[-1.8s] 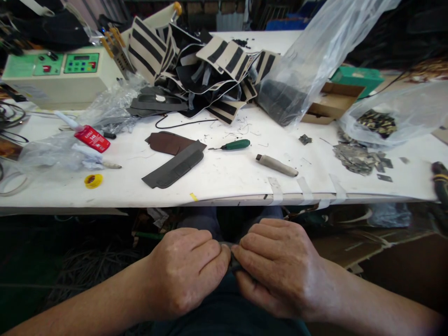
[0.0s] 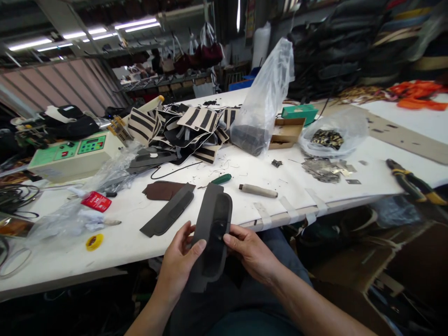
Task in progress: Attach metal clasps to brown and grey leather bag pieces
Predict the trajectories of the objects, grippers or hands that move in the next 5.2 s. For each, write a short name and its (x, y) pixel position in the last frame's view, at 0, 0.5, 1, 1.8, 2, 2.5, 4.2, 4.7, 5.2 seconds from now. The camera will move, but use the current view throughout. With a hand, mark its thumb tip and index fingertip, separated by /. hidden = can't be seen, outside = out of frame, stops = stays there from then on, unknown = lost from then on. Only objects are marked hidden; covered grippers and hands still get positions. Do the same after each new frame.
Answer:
grey leather piece: (211, 237) (213, 234) (216, 240) (213, 240) (214, 241) (216, 244) (225, 233) (215, 233) (214, 235)
small flat metal backing plate: (354, 181) (354, 181) (354, 181) (354, 181) (354, 181) (354, 181) (373, 182) (350, 179) (307, 198)
left hand: (205, 239)/(197, 225) (216, 236)/(211, 230) (213, 240)/(211, 223) (211, 238)/(217, 228) (211, 238)/(216, 228) (214, 244)/(219, 232) (217, 240)/(222, 231) (217, 242)/(220, 231) (216, 241)/(219, 230)
right hand: (224, 235)/(215, 233) (226, 231)/(225, 231) (227, 229)/(228, 234) (222, 237)/(218, 229) (223, 239)/(220, 235) (229, 246)/(224, 240) (358, 169)/(363, 173) (338, 162)/(351, 175) (321, 173)/(329, 179)

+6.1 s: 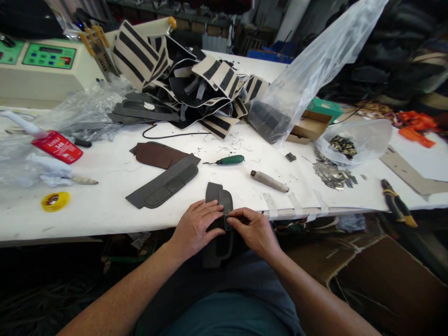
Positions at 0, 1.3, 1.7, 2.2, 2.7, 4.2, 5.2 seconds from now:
grey leather piece: (219, 222) (224, 224) (223, 222) (219, 220) (220, 220) (241, 261) (255, 231)
grey tape-wrapped metal tool: (270, 181) (269, 181) (264, 180) (241, 204) (255, 214) (248, 214) (258, 191)
left hand: (223, 230)/(224, 215) (225, 229)/(227, 222) (226, 229)/(226, 221) (224, 228)/(224, 220) (224, 230)/(222, 218) (238, 259)/(231, 264) (250, 219)/(250, 230)
right hand: (229, 219)/(227, 218) (264, 182)/(264, 174) (275, 173)/(265, 167) (236, 182)/(239, 196) (253, 194)/(256, 211) (250, 230)/(244, 228) (255, 167)/(259, 182)

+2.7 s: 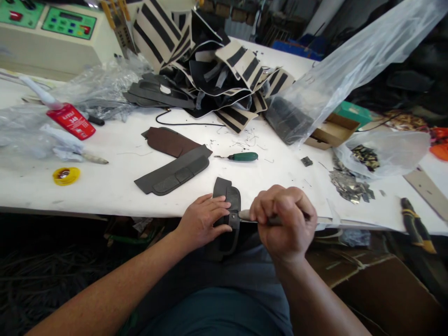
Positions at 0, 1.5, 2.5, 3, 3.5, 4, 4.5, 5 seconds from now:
grey leather piece: (227, 217) (239, 254) (256, 236) (254, 240) (256, 236) (256, 242) (256, 239) (254, 249)
grey tape-wrapped metal tool: (270, 217) (258, 215) (270, 194) (258, 196) (255, 193) (262, 203) (267, 202) (282, 191)
left hand: (231, 228)/(230, 216) (244, 260)/(234, 262) (259, 220)/(257, 231) (257, 223)/(255, 232) (255, 222)/(255, 230) (259, 224)/(254, 235) (259, 225)/(253, 237) (274, 252)/(264, 251)
right hand: (279, 196)/(278, 215) (261, 232)/(254, 229) (277, 167)/(277, 183) (267, 164)/(267, 175) (259, 164)/(261, 174) (258, 198)/(263, 212) (265, 199)/(268, 213) (284, 192)/(291, 201)

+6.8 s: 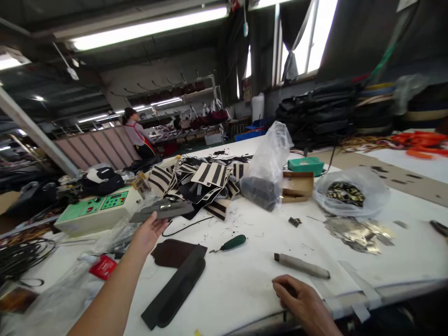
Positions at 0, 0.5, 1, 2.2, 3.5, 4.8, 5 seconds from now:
brown leather piece with grey backing: (176, 287) (186, 281) (188, 299) (225, 299) stops
left hand: (161, 219)/(162, 219) (182, 295)/(178, 277) (176, 294)/(177, 294) outside/(233, 335) outside outside outside
right hand: (275, 285)/(275, 294) (271, 285)/(272, 292) (286, 281)/(283, 284) outside outside outside outside

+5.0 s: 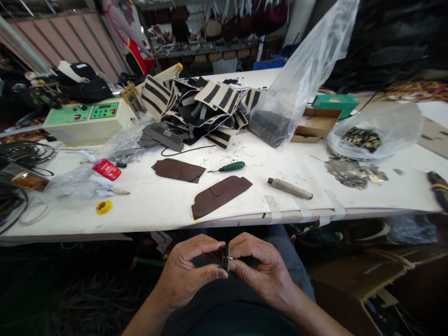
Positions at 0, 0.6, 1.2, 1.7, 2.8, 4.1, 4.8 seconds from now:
brown leather piece with grey backing: (221, 195) (222, 191) (224, 202) (231, 212) (236, 223) (235, 238) (241, 237)
metal clasp: (227, 258) (234, 199) (233, 200) (237, 214) (241, 226) (247, 232) (251, 233)
left hand: (226, 271)/(226, 247) (216, 197)/(209, 190) (218, 210)/(225, 197) (221, 225)/(237, 203) (229, 232)/(237, 228) (230, 242)/(244, 229) (234, 243)/(245, 234)
right hand: (228, 265)/(228, 266) (237, 200)/(238, 204) (234, 202)/(235, 205) (239, 217)/(239, 223) (244, 230)/(248, 240) (246, 239)/(251, 239) (250, 239)/(255, 241)

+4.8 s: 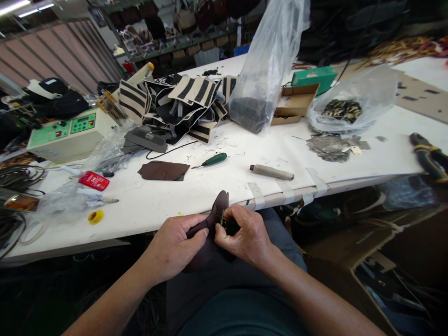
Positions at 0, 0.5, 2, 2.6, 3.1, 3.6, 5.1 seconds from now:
brown leather piece with grey backing: (211, 225) (213, 220) (212, 220) (215, 234) (213, 235) (215, 246) (214, 274)
metal clasp: (223, 219) (223, 221) (215, 230) (217, 245) (214, 246) (216, 256) (213, 277)
left hand: (205, 231)/(218, 221) (208, 230)/(218, 234) (204, 233)/(213, 222) (202, 247)/(212, 241) (207, 242)/(214, 233) (203, 250)/(216, 244) (204, 270)/(214, 269)
right hand: (222, 225)/(225, 226) (223, 224)/(226, 226) (217, 238)/(217, 236) (224, 250)/(218, 214) (219, 244)/(220, 232) (221, 251)/(229, 244) (218, 272)/(233, 266)

